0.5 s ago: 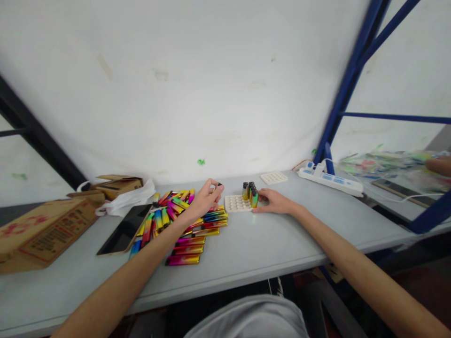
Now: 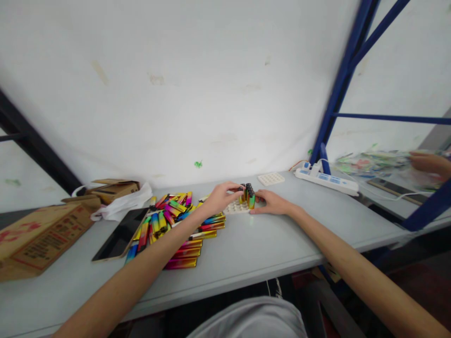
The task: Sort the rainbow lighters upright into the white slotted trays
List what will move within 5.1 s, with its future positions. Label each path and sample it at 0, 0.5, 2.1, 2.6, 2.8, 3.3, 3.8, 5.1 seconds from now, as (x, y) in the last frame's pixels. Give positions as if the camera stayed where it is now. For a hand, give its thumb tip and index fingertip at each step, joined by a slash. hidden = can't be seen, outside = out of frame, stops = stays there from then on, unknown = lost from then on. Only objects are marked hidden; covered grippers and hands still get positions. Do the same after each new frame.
red and gold lighter: hidden hidden hidden hidden hidden hidden (169, 200) (222, 197)
right hand: (250, 214)/(251, 201) (250, 214)/(250, 200) (266, 183)/(262, 185) (264, 199)/(257, 190) (264, 206)/(255, 189) (257, 213)/(252, 193) (256, 211)/(252, 197) (249, 215)/(249, 200)

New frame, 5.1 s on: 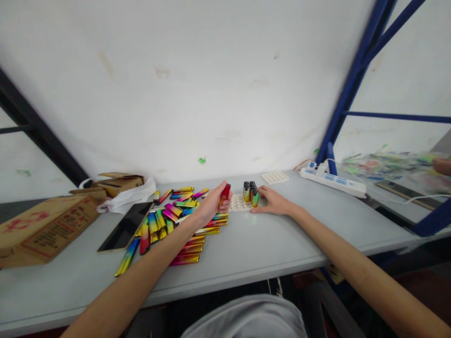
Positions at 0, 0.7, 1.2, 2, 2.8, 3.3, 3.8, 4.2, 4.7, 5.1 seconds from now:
red and gold lighter: (225, 194) (226, 196) (248, 194) (248, 197) (248, 197) (248, 197) (248, 197) (248, 197) (248, 197) hidden
gold and silver lighter: hidden hidden hidden hidden (212, 181) (219, 189) (222, 193) (224, 195) (232, 190) (246, 197)
left hand: (230, 182)/(230, 199) (231, 185)/(233, 197) (248, 195)/(250, 193) (230, 188)/(230, 188) (213, 183)/(211, 182) (228, 180)/(226, 186) (231, 189)/(219, 201) (232, 189)/(225, 202) (237, 188)/(236, 191) (247, 194)/(245, 191)

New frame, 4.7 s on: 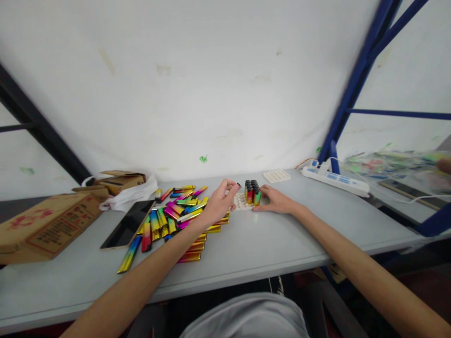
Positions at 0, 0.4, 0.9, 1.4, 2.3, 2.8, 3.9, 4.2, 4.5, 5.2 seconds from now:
gold and silver lighter: (234, 188) (249, 196) (252, 198) stops
blue and gold lighter: hidden hidden hidden hidden (197, 199) (201, 189) (219, 191) (218, 193) (219, 192) (243, 190)
left hand: (239, 186)/(238, 189) (249, 192)/(247, 189) (254, 196)/(253, 194) (254, 197)/(257, 193) (203, 204)/(203, 204) (209, 195)/(207, 190) (223, 179)/(225, 192) (222, 186)/(219, 197) (222, 183)/(221, 196) (245, 190)/(246, 187)

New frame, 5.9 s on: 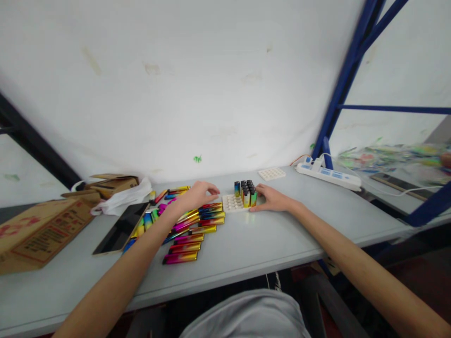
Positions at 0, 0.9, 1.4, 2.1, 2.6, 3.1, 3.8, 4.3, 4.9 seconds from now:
blue and gold lighter: (213, 216) (212, 215) (207, 187) (209, 189) (210, 191) (212, 192) (239, 190) stops
left hand: (218, 196)/(219, 196) (211, 220)/(210, 218) (210, 187)/(208, 185) (214, 176)/(216, 193) (214, 181)/(216, 195) (216, 184)/(220, 194) (243, 191)/(244, 189) (242, 194)/(243, 186) (240, 194)/(239, 188)

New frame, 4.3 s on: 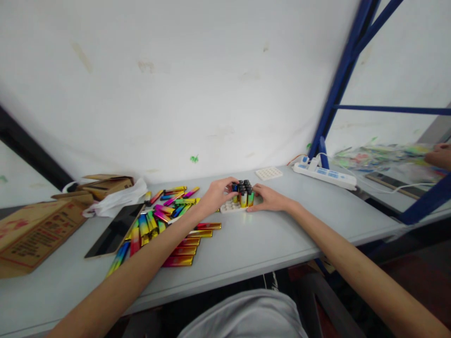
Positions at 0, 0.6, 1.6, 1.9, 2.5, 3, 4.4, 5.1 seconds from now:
magenta and gold lighter: hidden hidden (169, 192) (173, 191) (208, 192) (208, 194) (227, 191) (234, 194)
left hand: (239, 194)/(240, 186) (237, 194)/(236, 188) (177, 199)/(173, 198) (180, 197)/(175, 199) (218, 180)/(216, 184) (219, 193)/(214, 203) (232, 194)/(234, 192) (236, 195)/(239, 192)

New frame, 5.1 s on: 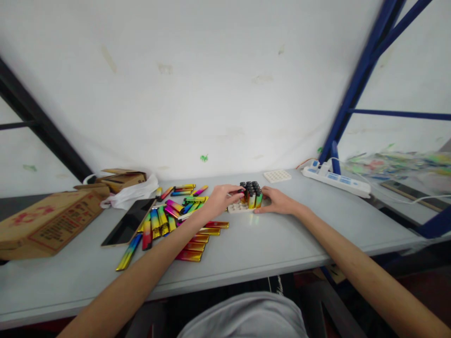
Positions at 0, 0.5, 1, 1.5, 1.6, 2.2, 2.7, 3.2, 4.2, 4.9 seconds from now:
red and gold lighter: (217, 224) (217, 224) (217, 224) (219, 200) (219, 197) (212, 190) (214, 191) (217, 195) (244, 198) (245, 199)
left hand: (245, 195)/(247, 192) (241, 196)/(240, 193) (211, 220)/(210, 218) (219, 202)/(216, 199) (218, 193)/(214, 191) (217, 178)/(218, 195) (219, 182)/(221, 194) (223, 187)/(217, 201) (245, 198)/(249, 196) (240, 197)/(240, 187)

